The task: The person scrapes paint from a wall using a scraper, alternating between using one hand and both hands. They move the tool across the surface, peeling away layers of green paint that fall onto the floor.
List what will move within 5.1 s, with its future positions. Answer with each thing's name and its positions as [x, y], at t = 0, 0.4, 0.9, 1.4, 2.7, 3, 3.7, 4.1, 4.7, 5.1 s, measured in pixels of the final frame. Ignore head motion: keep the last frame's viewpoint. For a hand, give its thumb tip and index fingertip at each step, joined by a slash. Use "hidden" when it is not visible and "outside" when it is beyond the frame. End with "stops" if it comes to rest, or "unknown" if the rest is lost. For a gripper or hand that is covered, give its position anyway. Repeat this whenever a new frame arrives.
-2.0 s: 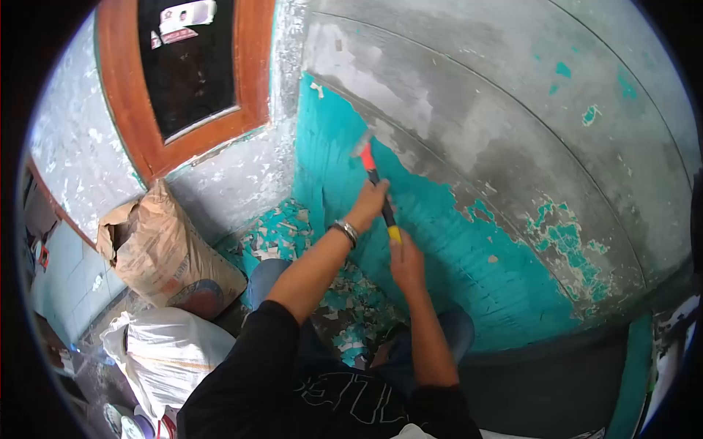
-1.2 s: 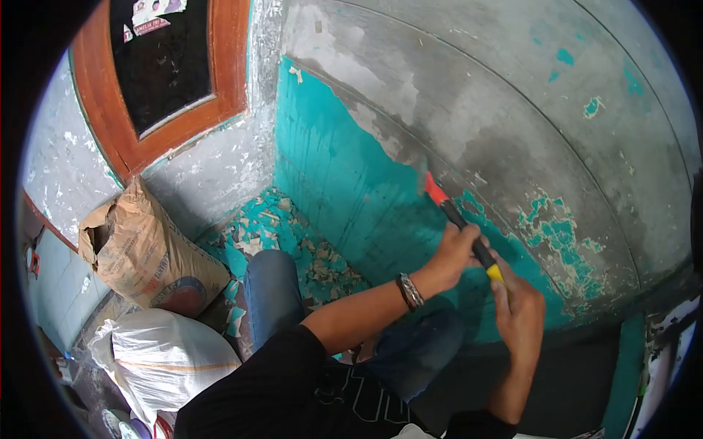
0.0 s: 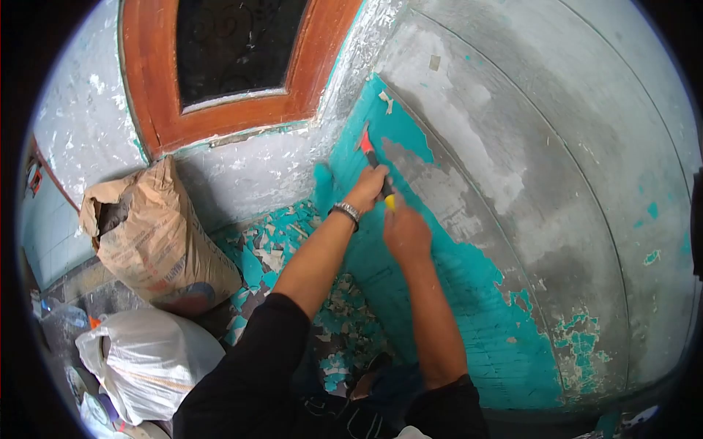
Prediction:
paint scraper with red, black and yellow handle: [377, 167] [437, 241] [428, 199] [424, 187] [397, 202] [404, 211] [401, 209] [398, 205] [387, 205] [381, 199]
left hand: [391, 161]/[393, 166] [447, 247]/[440, 246] [439, 209]/[422, 182] [434, 190]/[425, 174] [398, 244]/[386, 217] [401, 258]/[392, 227] [406, 253]/[391, 222] [402, 248]/[389, 217] [383, 254]/[371, 223] [376, 235]/[368, 209]
right hand: [386, 211]/[397, 194] [425, 311]/[432, 290] [425, 275]/[441, 248] [423, 259]/[439, 230] [392, 233]/[401, 212] [397, 250]/[406, 226] [398, 241]/[406, 220] [394, 234]/[400, 215] [376, 241]/[389, 222] [372, 235]/[387, 216]

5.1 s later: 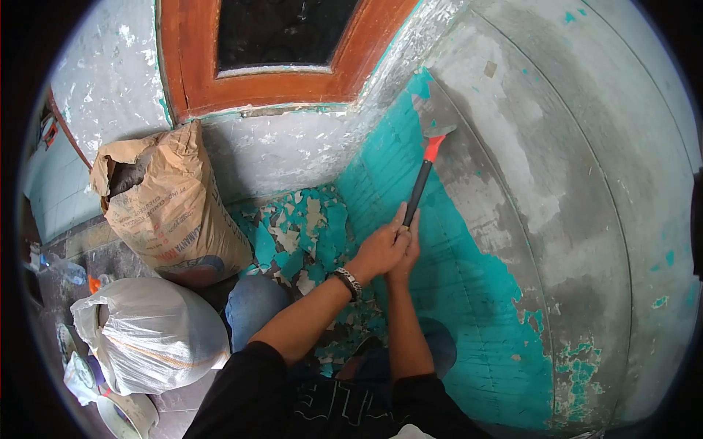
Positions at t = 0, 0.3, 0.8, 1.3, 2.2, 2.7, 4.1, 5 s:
paint scraper with red, black and yellow handle: [415, 198] [418, 199] [425, 202] [427, 192] [408, 130] [410, 132] [417, 120] [433, 136]
left hand: [405, 234]/[400, 205] [407, 237]/[401, 207] [411, 241]/[407, 211] [416, 231]/[411, 200] [417, 189]/[395, 152] [412, 190]/[395, 152] [424, 176]/[407, 145] [439, 200]/[421, 161]
right hand: [400, 233]/[417, 216] [403, 236]/[419, 218] [407, 233]/[425, 215] [410, 222]/[428, 206] [403, 161]/[415, 146] [396, 146]/[407, 128] unknown

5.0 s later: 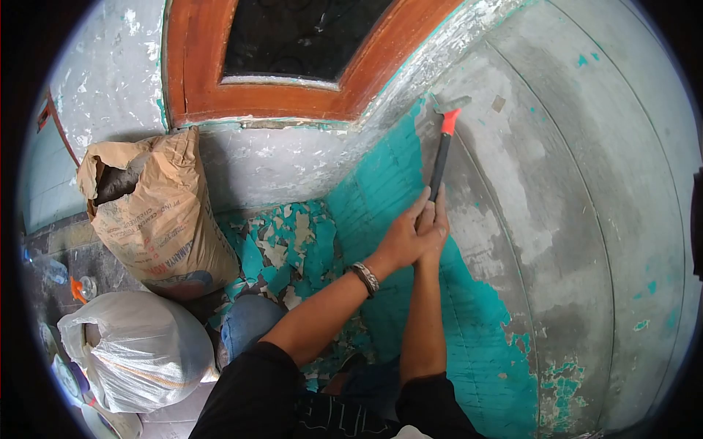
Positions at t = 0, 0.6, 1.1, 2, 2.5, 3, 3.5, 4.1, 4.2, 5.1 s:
paint scraper with red, black and yellow handle: [438, 167] [439, 168] [429, 163] [425, 158] [426, 157] [437, 162] [432, 153] [429, 151] [439, 152] [438, 157]
left hand: [441, 232]/[424, 190] [440, 231]/[423, 190] [436, 223]/[417, 186] [430, 211]/[414, 178] [431, 207]/[415, 174] [442, 219]/[422, 182] [436, 206]/[419, 173] [433, 202]/[415, 170] [438, 207]/[423, 172] [435, 213]/[416, 179]
right hand: [430, 202]/[441, 185] [426, 200]/[438, 183] [421, 188]/[434, 170] [418, 189]/[432, 171] [431, 194]/[442, 176] [429, 190]/[440, 174] [420, 179]/[434, 159] [417, 177]/[428, 158] [424, 179]/[436, 161] [428, 185]/[442, 169]

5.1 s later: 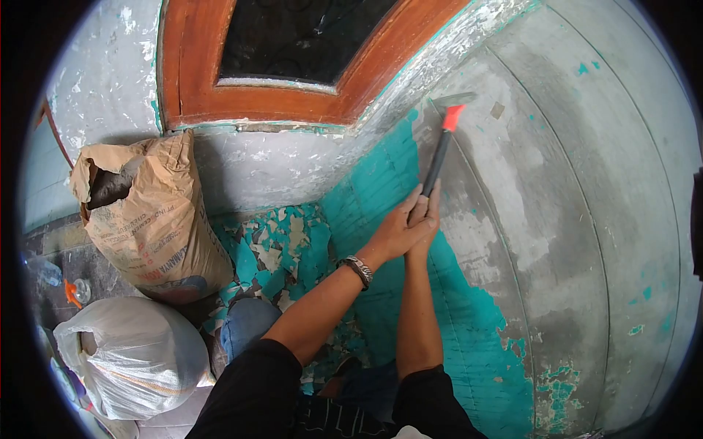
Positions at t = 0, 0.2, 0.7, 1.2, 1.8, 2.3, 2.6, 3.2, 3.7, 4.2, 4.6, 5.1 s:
paint scraper with red, black and yellow handle: [436, 164] [425, 165] [439, 169] [440, 166] [462, 199] [479, 215] [469, 176] [384, 225] [355, 292] [365, 291] [421, 224] [437, 247]
left hand: [432, 220]/[413, 185] [431, 217]/[411, 187] [437, 223]/[422, 194] [423, 210]/[400, 186] [418, 216]/[400, 192] [420, 229]/[407, 203] [405, 224]/[393, 196] [401, 229]/[394, 185] [524, 137]/[496, 94] [517, 151]/[488, 108] [460, 274]/[469, 225] [440, 275]/[424, 241]
right hand: [425, 191]/[440, 175] [423, 189]/[437, 172] [431, 204]/[445, 185] [433, 197]/[446, 177] [447, 237]/[461, 220] [467, 252]/[477, 236] [459, 207]/[467, 188] [393, 264]/[398, 241] [368, 312]/[366, 292] [376, 312]/[375, 292] [410, 275]/[414, 255] [433, 293]/[433, 271]

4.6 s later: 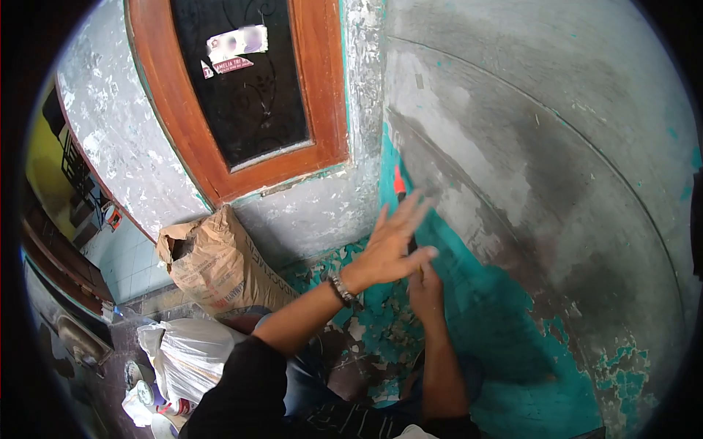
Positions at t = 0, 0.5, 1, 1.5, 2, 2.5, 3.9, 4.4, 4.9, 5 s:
paint scraper with red, black and yellow handle: [406, 217] [424, 233] [417, 251] [381, 195] [382, 187] [385, 194] [439, 296] [413, 246] [383, 198] [381, 192]
left hand: [432, 252]/[425, 198] [436, 261]/[417, 232] [425, 278]/[411, 248] [387, 220]/[381, 196] [390, 212]/[383, 191] [397, 251]/[377, 217] [444, 319]/[430, 289] [421, 262]/[406, 238] [393, 211]/[380, 196] [389, 204]/[375, 190]
right hand: [408, 268]/[415, 250] [427, 281]/[430, 259] [414, 298]/[422, 274] [370, 235]/[378, 220] [378, 227]/[385, 212] [383, 229]/[393, 216] [422, 350]/[436, 330] [404, 290]/[416, 273] [377, 234]/[388, 221] [375, 224]/[385, 212]

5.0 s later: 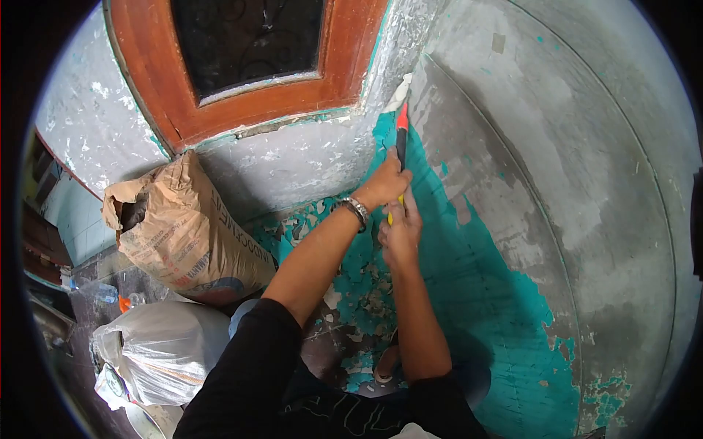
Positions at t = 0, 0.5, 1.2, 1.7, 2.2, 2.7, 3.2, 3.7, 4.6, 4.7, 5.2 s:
paint scraper with red, black and yellow handle: [401, 155] [432, 171] [422, 128] [426, 137] [425, 132] [431, 126] [430, 265] [418, 222] [417, 189] [428, 207] [446, 209]
left hand: [408, 171]/[388, 149] [439, 208]/[410, 187] [393, 264]/[370, 213] [400, 301]/[400, 267] [391, 293]/[390, 260] [389, 292]/[388, 261] [436, 296]/[419, 256] [422, 245]/[410, 218] [429, 208]/[416, 188] [443, 223]/[423, 198] [461, 230]/[440, 197]
right hand: [394, 198]/[402, 181] [436, 218]/[439, 195] [420, 180]/[429, 158] [432, 185]/[434, 166] [429, 178]/[432, 161] [437, 174]/[436, 156] [417, 312]/[420, 291] [406, 269]/[415, 250] [417, 244]/[424, 221] [432, 267]/[439, 240] [448, 275]/[462, 243]

